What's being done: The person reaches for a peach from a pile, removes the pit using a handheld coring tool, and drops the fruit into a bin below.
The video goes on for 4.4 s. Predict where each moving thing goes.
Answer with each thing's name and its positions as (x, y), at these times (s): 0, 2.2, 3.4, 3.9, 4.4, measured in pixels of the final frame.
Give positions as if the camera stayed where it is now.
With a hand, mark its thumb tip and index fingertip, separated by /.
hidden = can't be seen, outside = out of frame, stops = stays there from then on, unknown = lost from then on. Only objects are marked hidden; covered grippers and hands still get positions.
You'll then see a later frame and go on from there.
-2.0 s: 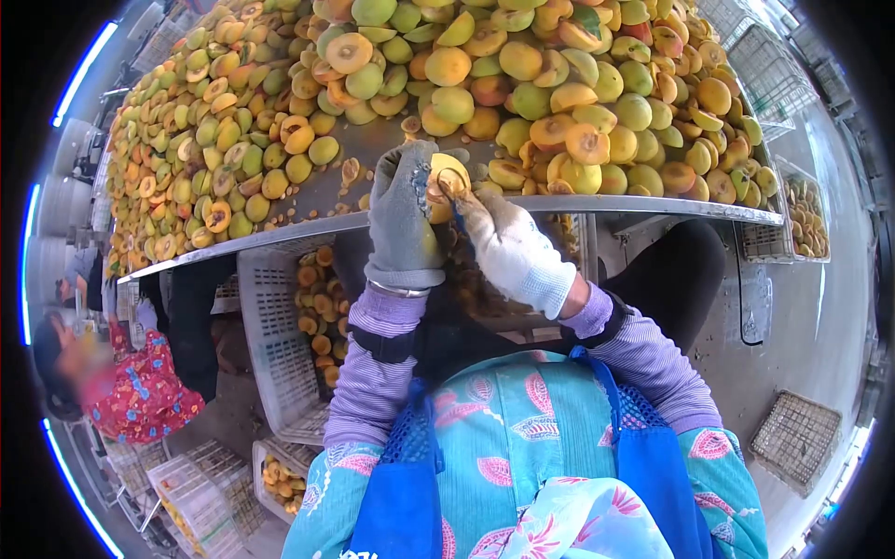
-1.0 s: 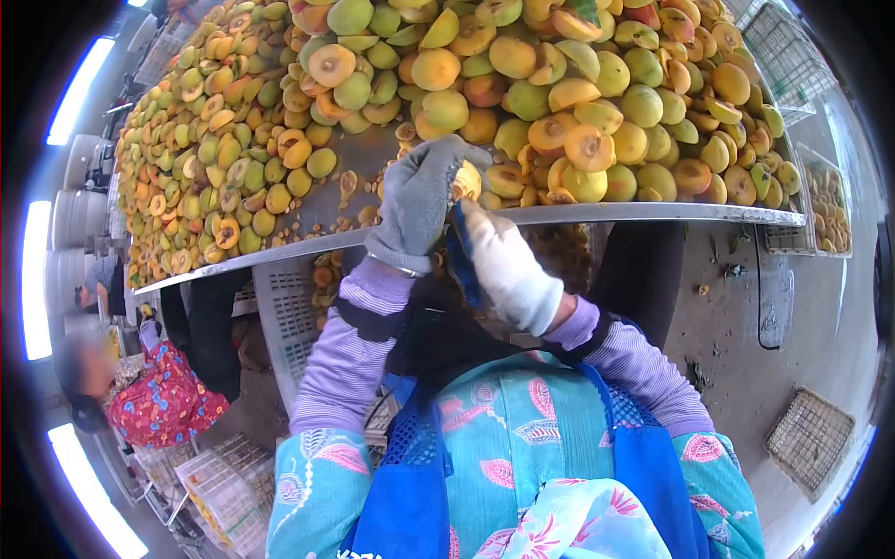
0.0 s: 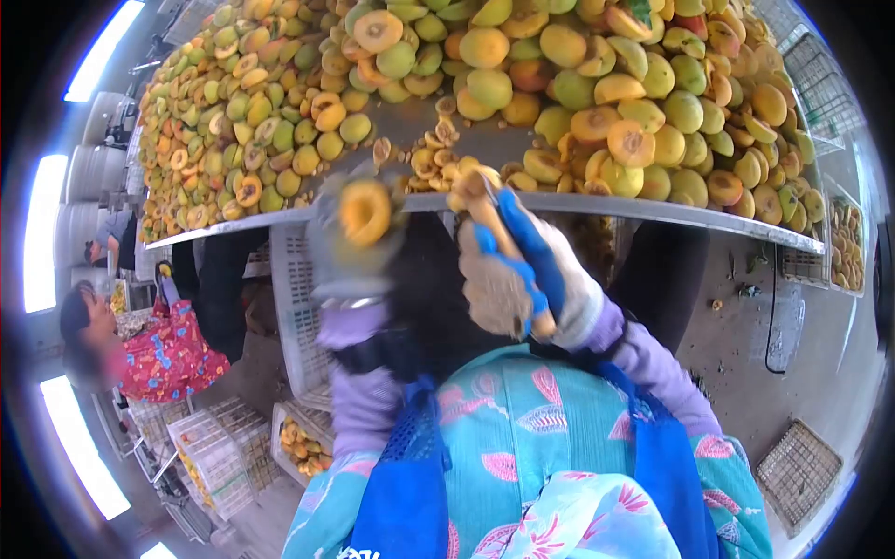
wooden-handled coring tool: (501, 245) (527, 258) (481, 190) (503, 229) (485, 239)
yellow peach half: hidden (443, 97) (476, 157) (490, 156) (447, 172)
left hand: (363, 197)/(368, 189) (345, 177)/(356, 193) (445, 129)/(478, 133) (479, 114)/(511, 141) (431, 173)/(449, 167)
right hand: (511, 189)/(487, 246) (524, 208)/(511, 255) (479, 182)/(482, 199) (505, 174)/(481, 217) (489, 185)/(483, 236)

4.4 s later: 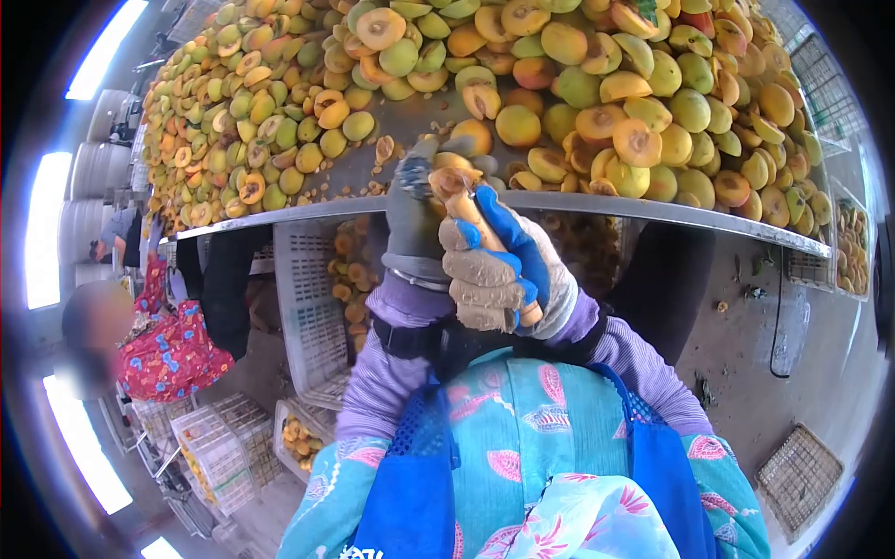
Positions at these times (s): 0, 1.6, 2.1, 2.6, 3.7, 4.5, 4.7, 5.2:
wooden-handled coring tool: (487, 240) (505, 237) (524, 267) (482, 203) (491, 209) (508, 246) (503, 252) (523, 277)
yellow-orange peach half: (480, 99) (506, 163) hidden hidden hidden hidden hidden hidden
red-blushed peach half: (471, 137) hidden (477, 152) (454, 179) (481, 177) (497, 170) (495, 178) hidden
left hand: (434, 172)/(453, 165) (490, 129)/(518, 147) (449, 147)/(435, 138) (452, 148)/(455, 122) (463, 153)/(474, 139) (502, 144)/(518, 161) (478, 132)/(515, 163) (365, 179)/(361, 181)
right hand: (491, 185)/(484, 238) (514, 174)/(487, 225) (528, 222)/(512, 269) (477, 211)/(491, 220) (490, 211)/(479, 221) (510, 186)/(483, 242) (501, 194)/(482, 244) (521, 230)/(510, 274)

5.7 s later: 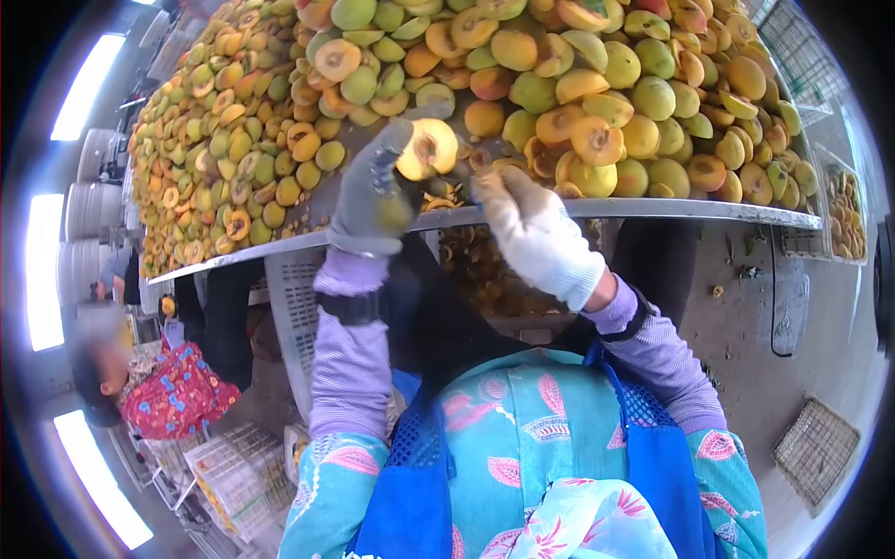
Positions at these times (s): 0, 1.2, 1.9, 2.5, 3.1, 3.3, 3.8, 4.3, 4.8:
wooden-handled coring tool: (480, 184) (490, 283) (452, 173) (453, 207) (462, 256) (447, 270) (539, 223) (473, 183) (470, 206)
green peach half: (435, 98) (435, 98) (423, 158) (442, 170) (441, 185) (402, 197) hidden hidden hidden
red-orange peach half: (491, 82) (491, 82) (491, 82) (491, 82) (491, 82) (491, 82) (491, 83) (440, 150) (467, 180)
left hand: (432, 153)/(442, 125) (308, 208)/(316, 209) (427, 147)/(436, 131) (407, 151)/(431, 142) (423, 153)/(465, 164) (383, 194)/(402, 188) (491, 109)/(463, 97) (459, 147)/(460, 140) (443, 149)/(467, 149)
right hand: (490, 183)/(495, 197) (479, 243)/(478, 290) (451, 176)/(461, 189) (446, 211)/(451, 211) (453, 195)/(433, 255) (443, 211)/(441, 272) (541, 175)/(523, 224) (492, 184)/(493, 198) (476, 204)/(479, 226)

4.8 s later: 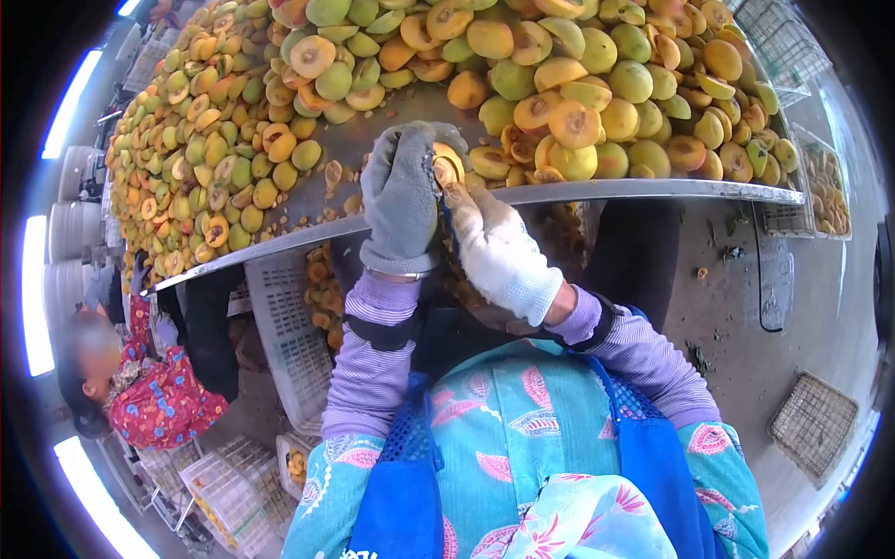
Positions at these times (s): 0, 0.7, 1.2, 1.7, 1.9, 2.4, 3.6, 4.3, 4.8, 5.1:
wooden-handled coring tool: (450, 193) (453, 272) (509, 266) (467, 166) (442, 173) (447, 197) (432, 270) (618, 105) (440, 129) (430, 192)
red-orange peach half: (446, 165) (439, 204) hidden hidden hidden hidden hidden hidden hidden hidden
yellow peach half: (489, 162) (489, 162) (489, 162) (442, 144) (432, 151) (442, 169) (397, 205) hidden hidden hidden
yellow-orange peach half: hidden hidden hidden hidden hidden hidden hidden hidden (411, 120) (399, 168)
left hand: (421, 135)/(445, 135) (427, 166)/(457, 174) (392, 183)/(379, 180) (446, 156)/(445, 127) (398, 135)/(430, 117) (423, 136)/(449, 137) (406, 185)/(430, 183) (570, 137)/(581, 102) (398, 114)/(403, 93) (388, 149)/(400, 132)
right hand: (456, 190)/(460, 214) (447, 213)/(435, 272) (510, 208)/(498, 263) (473, 166)/(485, 180) (441, 177)/(450, 191) (443, 195)/(451, 211) (430, 216)/(430, 278) (616, 87)/(627, 96) (444, 120)/(458, 121) (425, 187)/(447, 192)

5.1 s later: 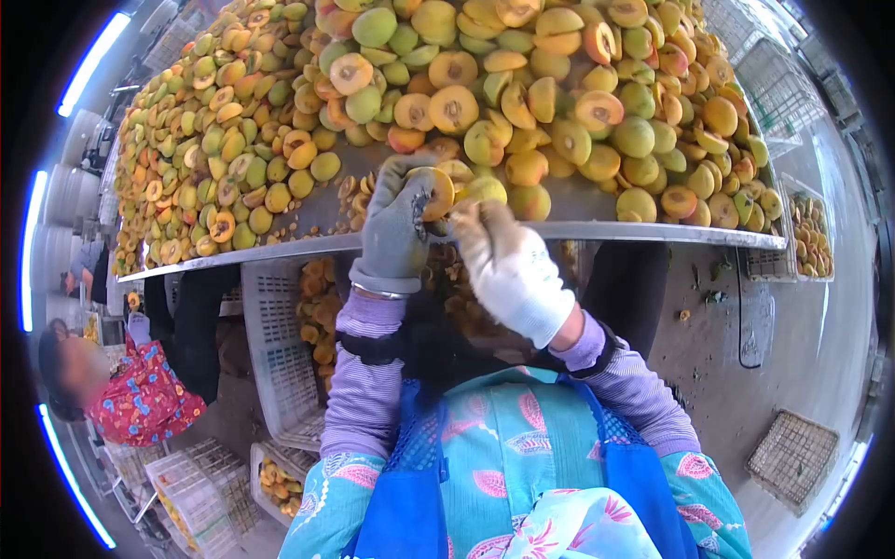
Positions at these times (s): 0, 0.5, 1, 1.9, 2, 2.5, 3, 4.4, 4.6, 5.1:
wooden-handled coring tool: (461, 218) (464, 234) (469, 285) (435, 207) (440, 204) (445, 222) (469, 280) (506, 271) (454, 220) (438, 235)
yellow-orange peach half: (432, 193) (455, 210) (459, 216) hidden hidden hidden hidden hidden hidden hidden
pale yellow peach half: hidden hidden hidden (391, 168) (415, 181) (446, 194) (455, 213) hidden hidden hidden
orange peach half: hidden (429, 151) (429, 151) (429, 151) (429, 151) (429, 151) (429, 151) (429, 150) (404, 181) (435, 209)
left hand: (426, 174)/(437, 160) (437, 187)/(452, 181) (438, 196)/(455, 191) (391, 183)/(382, 152) (405, 181)/(404, 159) (437, 189)/(452, 174) (447, 180)/(470, 194) (428, 159)/(421, 129) (415, 183)/(413, 161) (421, 186)/(443, 187)
right hand: (460, 213)/(475, 220) (465, 235)/(467, 247) (469, 234)/(456, 277) (442, 209)/(453, 224) (441, 209)/(453, 224) (452, 219)/(455, 237) (468, 236)/(456, 280) (497, 228)/(479, 265) (461, 222)/(467, 232) (438, 235)/(446, 247)

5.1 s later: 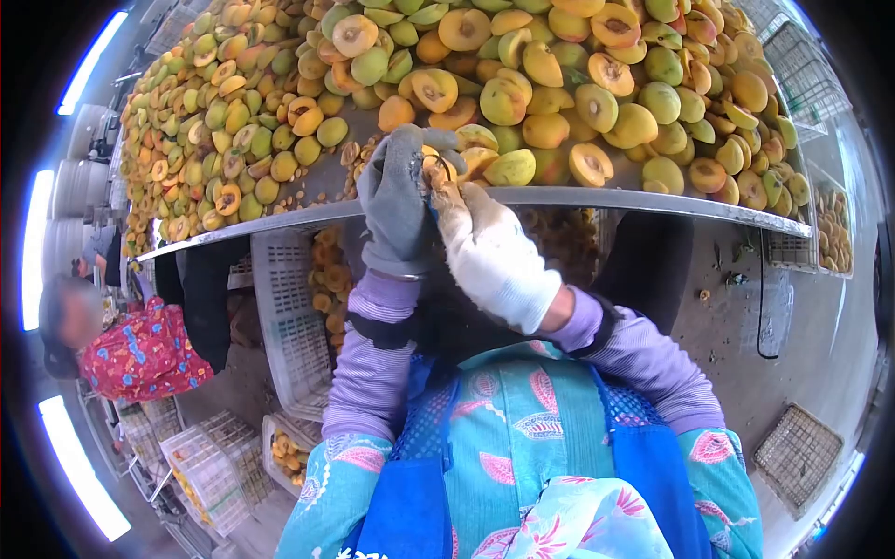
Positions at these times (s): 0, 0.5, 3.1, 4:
wooden-handled coring tool: (443, 196) (455, 209) hidden (515, 165)
orange peach half: (439, 166) (453, 181) hidden hidden
left hand: (423, 142)/(449, 143) (447, 155)/(455, 153) (431, 165)/(413, 145) (423, 132)/(409, 134)
right hand: (442, 195)/(453, 209) (453, 212)/(464, 219) (634, 131)/(629, 113) (502, 172)/(515, 175)

